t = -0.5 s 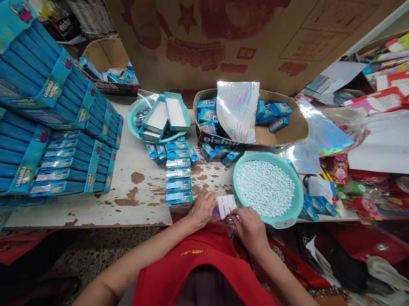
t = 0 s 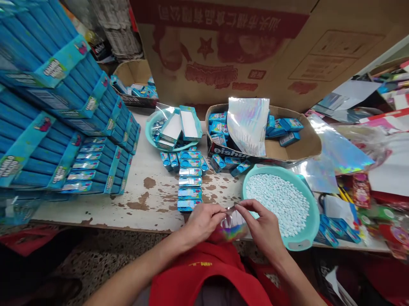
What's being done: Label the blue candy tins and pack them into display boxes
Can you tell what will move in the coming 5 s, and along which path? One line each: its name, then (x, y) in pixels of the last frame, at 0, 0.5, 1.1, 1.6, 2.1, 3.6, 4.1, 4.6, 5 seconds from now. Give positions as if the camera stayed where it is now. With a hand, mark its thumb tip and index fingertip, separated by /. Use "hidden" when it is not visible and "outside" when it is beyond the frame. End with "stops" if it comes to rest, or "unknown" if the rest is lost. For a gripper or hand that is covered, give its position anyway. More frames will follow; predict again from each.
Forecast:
holographic label sheet: (229, 226) (210, 227) (210, 227) (222, 221) (225, 218) (200, 211) stops
display box filled with blue tins: (190, 181) (190, 181) (190, 181) (190, 181) (190, 181) (190, 182) (191, 188) (68, 162) (60, 156)
small silver label: (230, 209) (185, 163) (189, 164) (190, 162) (190, 162) hidden hidden hidden hidden
left hand: (223, 211)/(226, 215) (177, 161)/(177, 160) (180, 167)/(180, 166) (218, 213)/(221, 207) (221, 210)/(221, 211) (177, 154)/(180, 152) (179, 177)/(183, 167) (48, 147)/(53, 141) (69, 187)/(16, 177)
right hand: (237, 204)/(235, 206) (190, 159)/(192, 162) (194, 158)/(200, 158) (231, 214)/(229, 202) (234, 226)/(229, 221) (193, 151)/(202, 148) unknown

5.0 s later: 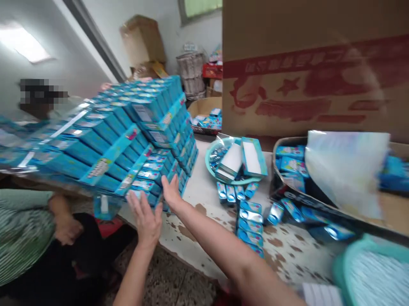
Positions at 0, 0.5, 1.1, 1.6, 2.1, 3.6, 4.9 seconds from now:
holographic label sheet: (307, 296) outside outside outside outside outside outside
small silver label: hidden hidden hidden (314, 287) (252, 233) (253, 225) hidden
left hand: (159, 206)/(138, 194) (290, 291)/(293, 278) (296, 286)/(296, 290) (306, 282)/(303, 280) (246, 227)/(244, 226) (290, 285)/(292, 289) (239, 231)/(240, 227)
right hand: (162, 179)/(175, 176) (323, 288)/(309, 270) outside (323, 286)/(323, 292) (263, 232)/(262, 234) (305, 297)/(297, 275) (257, 236)/(262, 237)

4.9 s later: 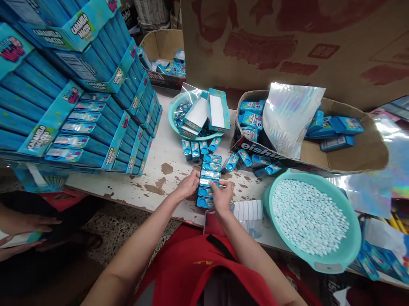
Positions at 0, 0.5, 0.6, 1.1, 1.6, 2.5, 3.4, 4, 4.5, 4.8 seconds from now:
holographic label sheet: (236, 219) (236, 219) (242, 223) (242, 220) (237, 226) (238, 221) (238, 220) (238, 229) (224, 225) (223, 226)
display box filled with blue tins: (209, 182) (209, 182) (209, 182) (209, 182) (209, 182) (209, 182) (209, 182) (211, 182) (201, 193) (195, 191)
small silver label: hidden hidden hidden hidden (235, 208) (208, 191) hidden hidden hidden hidden
left hand: (198, 180)/(200, 177) (215, 198)/(211, 187) (226, 207)/(227, 200) (227, 207)/(228, 208) (230, 209)/(231, 215) unknown
right hand: (212, 181)/(216, 182) (240, 184)/(239, 181) (249, 194)/(246, 189) (240, 225)/(237, 217) (241, 207)/(241, 210) (211, 191)/(218, 189) (237, 227)/(235, 219) (232, 212)/(232, 214) (211, 215)/(212, 217) (212, 206)/(213, 209)

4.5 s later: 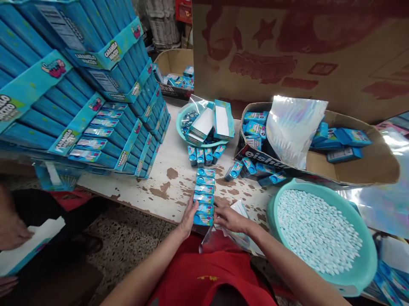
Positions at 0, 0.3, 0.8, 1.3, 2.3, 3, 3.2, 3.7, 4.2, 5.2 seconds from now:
holographic label sheet: (227, 231) (226, 232) (246, 244) (239, 234) (229, 232) (234, 233) (234, 233) (230, 229) (234, 229) (233, 227)
small silver label: hidden hidden hidden hidden (214, 224) (194, 217) (196, 216) (198, 216) hidden hidden
left hand: (198, 198)/(198, 190) (193, 195)/(188, 185) (225, 226)/(225, 227) (230, 216)/(231, 222) (211, 225)/(208, 231) (187, 215)/(188, 214) (183, 215)/(185, 211) (195, 219)/(196, 210) (226, 207)/(225, 209) (207, 188)/(210, 188)
right hand: (214, 220)/(215, 222) (216, 211)/(216, 214) (230, 232)/(233, 233) (238, 232)/(235, 218) (231, 224)/(232, 214) (199, 216)/(200, 222) (204, 213)/(208, 219) (221, 207)/(221, 205) (230, 215)/(227, 205) (214, 186)/(214, 189)

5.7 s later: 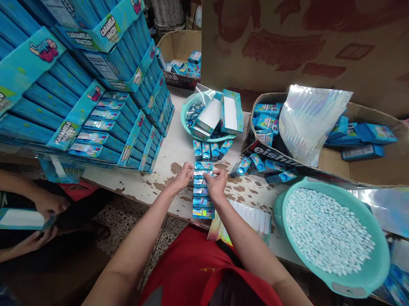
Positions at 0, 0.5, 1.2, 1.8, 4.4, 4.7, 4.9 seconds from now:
display box filled with blue tins: (203, 190) (203, 190) (203, 190) (203, 190) (147, 185) (75, 113) (76, 108)
right hand: (207, 172)/(211, 172) (205, 169)/(213, 171) (235, 210)/(238, 206) (240, 217)/(238, 216) (167, 174)/(171, 158) unknown

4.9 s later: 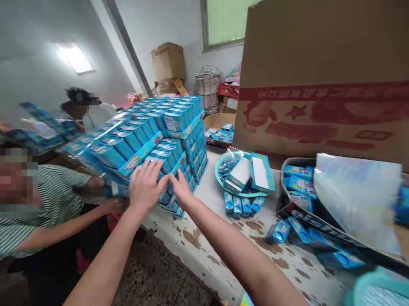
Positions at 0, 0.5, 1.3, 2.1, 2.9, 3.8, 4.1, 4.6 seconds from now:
blue display box with white inside: (261, 173) (264, 170) (247, 262) (242, 258) (246, 265) (247, 261) (247, 261) (243, 257)
bunch of three blue candy tins: (237, 205) (237, 205) (240, 199) (235, 209) hidden (244, 227) stops
bunch of blue candy tins: hidden (256, 204) (256, 204) (256, 204) (256, 204) (273, 225) (271, 221) (243, 269)
left hand: (169, 174)/(166, 160) (223, 200)/(224, 191) (256, 207)/(233, 188) (242, 220)/(234, 193) unknown
right hand: (169, 174)/(176, 169) (257, 184)/(259, 181) (244, 297)/(246, 298) (257, 265)/(251, 252) (246, 255)/(254, 229) (276, 242)/(282, 228) (271, 266)/(270, 254) (260, 285)/(253, 279)

